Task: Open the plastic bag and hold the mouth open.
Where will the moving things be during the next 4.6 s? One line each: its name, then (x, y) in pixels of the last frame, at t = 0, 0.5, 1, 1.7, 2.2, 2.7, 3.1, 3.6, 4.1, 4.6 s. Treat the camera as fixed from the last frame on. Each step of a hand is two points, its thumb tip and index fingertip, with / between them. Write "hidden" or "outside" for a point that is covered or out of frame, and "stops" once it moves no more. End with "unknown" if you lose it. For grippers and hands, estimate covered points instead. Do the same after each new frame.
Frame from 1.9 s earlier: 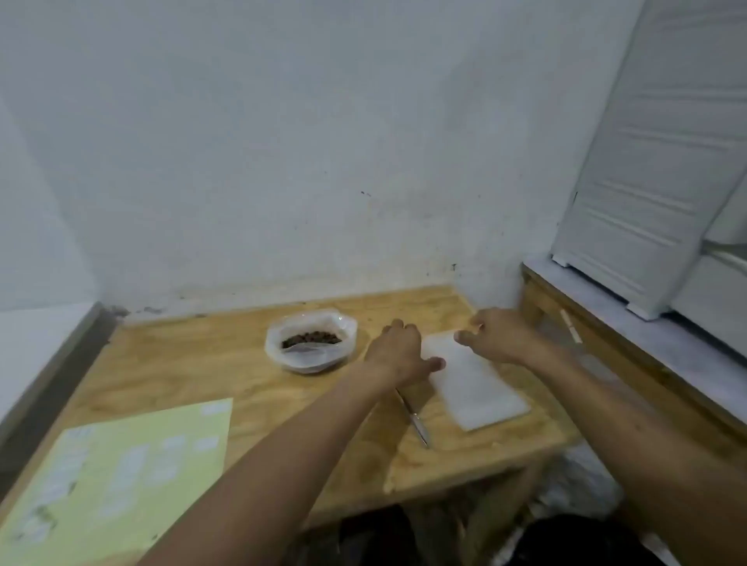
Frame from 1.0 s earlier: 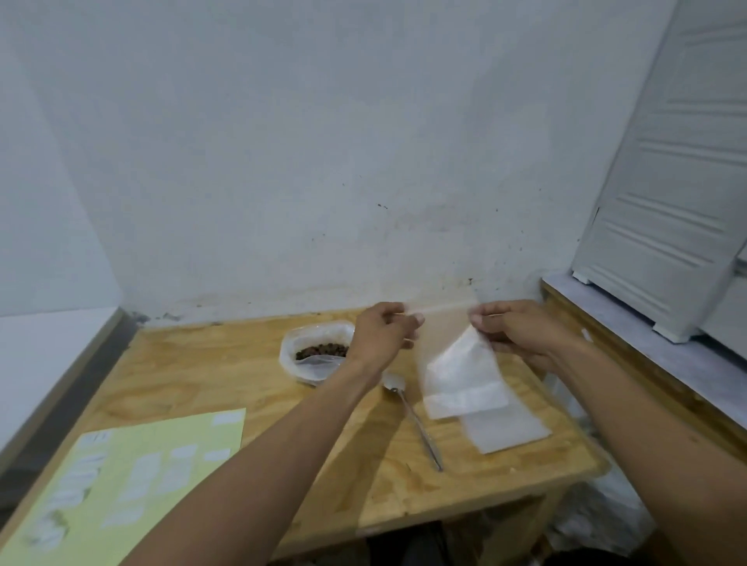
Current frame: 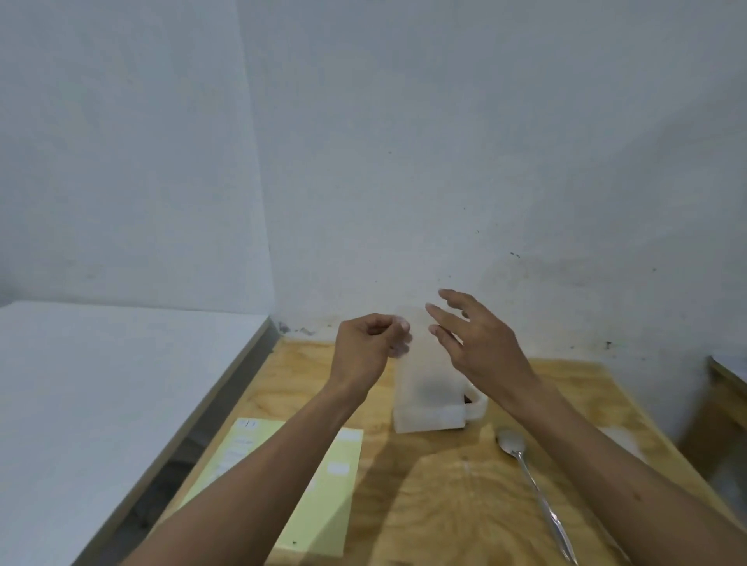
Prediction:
translucent plastic zip bag: (428, 371) (427, 372) (395, 368) (399, 368) (379, 383) (368, 389) (383, 349) (385, 356) (379, 360) (389, 353)
left hand: (403, 323)/(405, 329) (407, 326)/(410, 333) (404, 322)/(398, 317) (395, 328)/(399, 336) (383, 344)/(391, 344) (383, 337)/(394, 344) (413, 350)/(398, 294) (414, 394)/(387, 318) (402, 384)/(383, 328) (420, 380)/(396, 333)
right hand: (437, 331)/(431, 311) (443, 324)/(438, 310) (426, 332)/(424, 339) (404, 341)/(408, 351) (424, 347)/(424, 361) (425, 353)/(400, 346) (423, 346)/(410, 354) (391, 360)/(391, 348) (415, 352)/(410, 362) (384, 362)/(392, 359)

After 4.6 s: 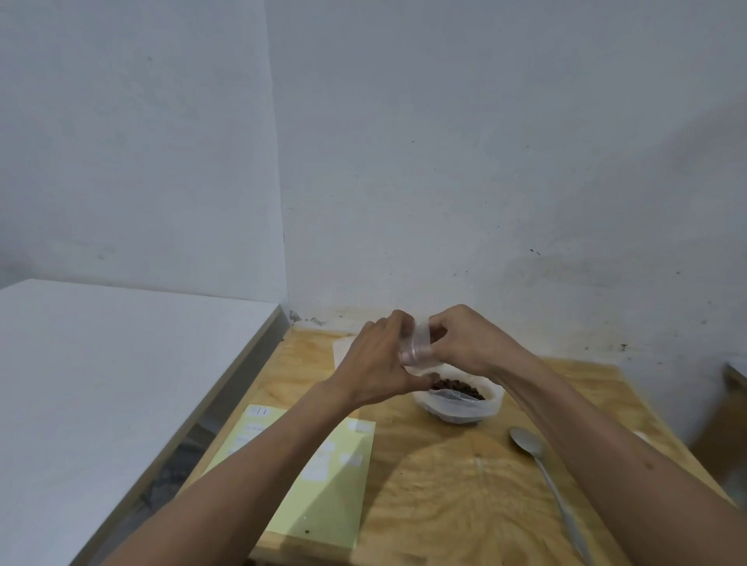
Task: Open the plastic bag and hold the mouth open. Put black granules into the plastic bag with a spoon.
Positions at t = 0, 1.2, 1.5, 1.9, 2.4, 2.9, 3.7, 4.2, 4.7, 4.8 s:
translucent plastic zip bag: (409, 347) (404, 369) (402, 377) (413, 385) (401, 377) (407, 369) (393, 363) (398, 366) (410, 361) (413, 362)
metal spoon: (549, 484) (547, 393) (502, 380) (504, 373) (494, 379) (499, 350) (498, 366) (487, 376) (487, 339) (490, 338)
left hand: (437, 375)/(413, 327) (421, 394)/(400, 334) (419, 406)/(401, 345) (427, 414)/(411, 353) (417, 405)/(397, 347) (425, 393)/(400, 343) (418, 384)/(391, 335) (420, 393)/(397, 338) (439, 382)/(410, 333) (441, 382)/(413, 332)
right hand: (403, 356)/(410, 353) (550, 381)/(567, 402) (520, 373)/(519, 383) (513, 355)/(513, 377) (517, 377)/(510, 388) (519, 344)/(513, 356) (511, 350)/(510, 374) (511, 374)/(501, 386) (510, 330)/(499, 348) (515, 328)/(501, 349)

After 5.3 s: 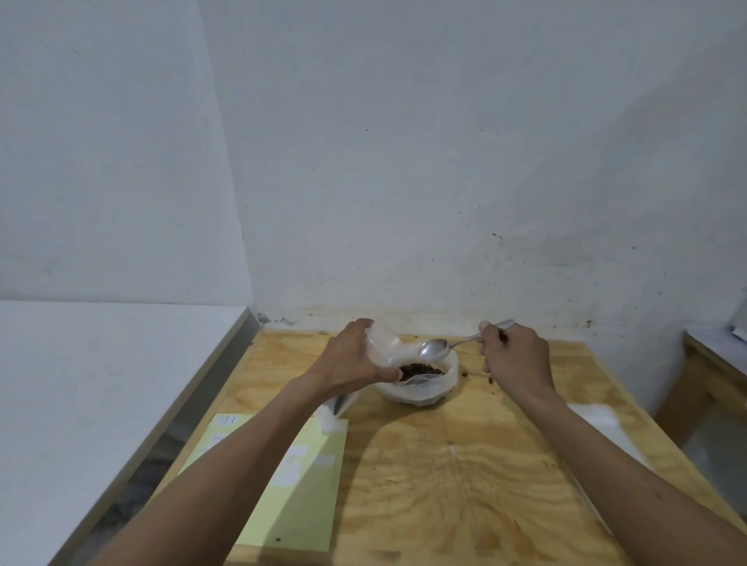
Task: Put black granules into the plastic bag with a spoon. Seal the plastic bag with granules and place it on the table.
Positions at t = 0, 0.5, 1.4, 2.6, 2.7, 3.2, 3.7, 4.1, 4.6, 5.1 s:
translucent plastic zip bag: (373, 354) (367, 360) (373, 363) (360, 370) (360, 368) (394, 342) (383, 342) (385, 339) (391, 352) (377, 351)
metal spoon: (467, 340) (445, 370) (456, 315) (426, 393) (425, 391) (435, 399) stops
left hand: (402, 374)/(375, 326) (393, 380)/(369, 331) (413, 367)/(384, 318) (401, 367)/(373, 318) (401, 368)/(376, 320) (442, 361)/(395, 294) (356, 290)/(363, 297) (369, 285)/(368, 297) (378, 302)/(379, 308) (371, 297)/(371, 303)
right hand: (489, 321)/(484, 352) (467, 358)/(461, 383) (479, 295)/(470, 319) (434, 409)/(436, 406) (440, 418)/(432, 414) (409, 318)/(407, 330) (403, 282)/(398, 265) (397, 289)/(399, 270) (387, 301)/(389, 306) (397, 302)/(399, 305)

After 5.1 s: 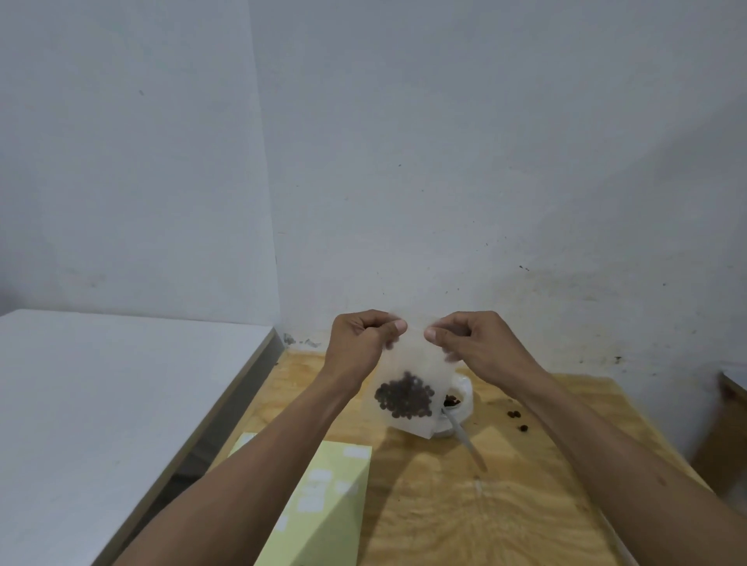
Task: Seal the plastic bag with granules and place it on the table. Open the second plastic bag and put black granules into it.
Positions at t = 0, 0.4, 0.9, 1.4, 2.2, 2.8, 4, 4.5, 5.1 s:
translucent plastic zip bag: (409, 379) (402, 380) (375, 361) (330, 377) (323, 393) (310, 387) stops
translucent plastic zip bag: (599, 489) (599, 489) (599, 489) (599, 489) (599, 489) hidden (650, 491) (519, 416) (399, 405)
left hand: (401, 325)/(401, 330) (390, 319)/(394, 328) (352, 305)/(354, 308) (297, 379)/(295, 378) (303, 388)/(286, 400) (380, 344)/(381, 343) (597, 445)/(585, 448) (502, 355)/(496, 359) (404, 352)/(398, 355)
right hand: (426, 331)/(428, 334) (436, 333)/(436, 336) (404, 365)/(401, 368) (357, 382)/(358, 387) (347, 396)/(346, 399) (452, 344)/(450, 356) (676, 475)/(704, 486) (536, 363)/(531, 330) (432, 352)/(430, 354)

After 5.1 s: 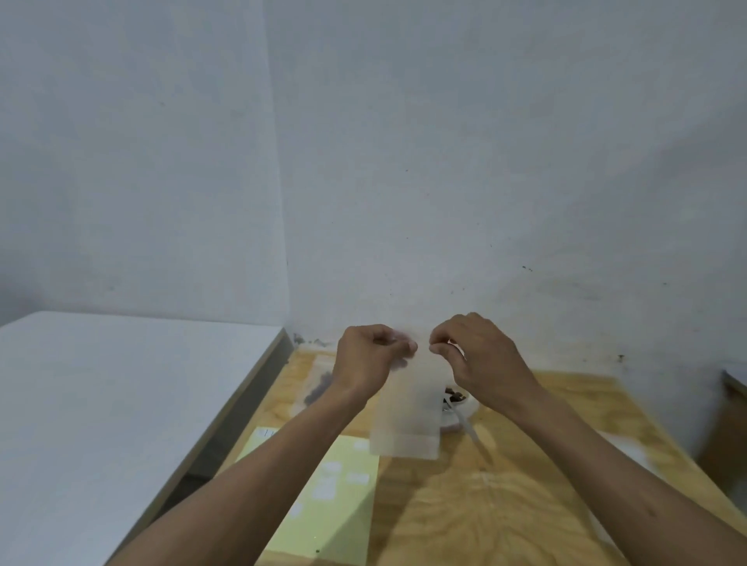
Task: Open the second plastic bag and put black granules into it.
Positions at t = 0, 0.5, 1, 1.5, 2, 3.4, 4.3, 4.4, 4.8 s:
translucent plastic zip bag: (409, 397) (422, 395) (402, 402) (417, 379) (413, 374) (389, 412) (415, 400) (415, 401) (393, 410)
metal spoon: (466, 425) (466, 425) (466, 425) (466, 425) (466, 425) (485, 385) (514, 328) (522, 335) (498, 368)
left hand: (412, 347)/(407, 350) (425, 331)/(412, 355) (403, 337)/(402, 356) (448, 416)/(411, 327) (443, 392)/(420, 347) (430, 380)/(402, 369) (463, 369)/(438, 356) (461, 369)/(437, 355) (442, 375)/(414, 360)
right hand: (439, 347)/(438, 349) (440, 351)/(438, 354) (419, 361)/(419, 359) (430, 350)/(426, 362) (420, 364)/(422, 365) (512, 376)/(502, 387) (554, 322)/(541, 323) (560, 328)/(547, 329) (521, 350)/(511, 357)

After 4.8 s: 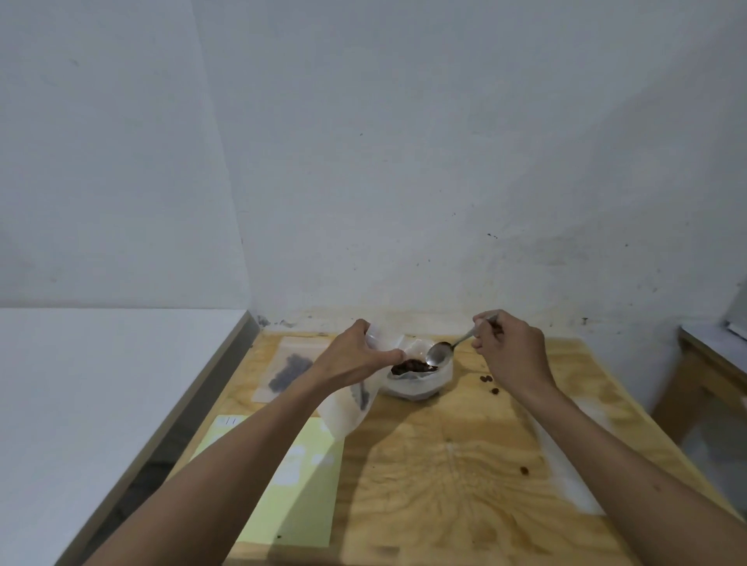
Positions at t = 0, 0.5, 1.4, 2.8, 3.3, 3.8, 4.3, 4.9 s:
translucent plastic zip bag: (361, 387) (360, 395) (372, 376) (355, 389) (351, 384) (369, 380) (355, 380) (371, 371)
metal spoon: (463, 338) (444, 363) (458, 303) (439, 364) (456, 313) (465, 301) (433, 375) (428, 391)
left hand: (405, 351)/(377, 337) (402, 361)/(375, 349) (419, 343)/(394, 333) (402, 351)/(373, 337) (397, 350)/(372, 339) (413, 344)/(390, 330) (398, 344)/(373, 333) (417, 344)/(370, 304)
right hand: (485, 320)/(474, 327) (467, 351)/(454, 366) (490, 290)/(480, 295) (461, 353)/(451, 363) (485, 304)/(479, 310) (498, 290)/(486, 291) (442, 385)/(429, 368) (400, 314)/(396, 325)

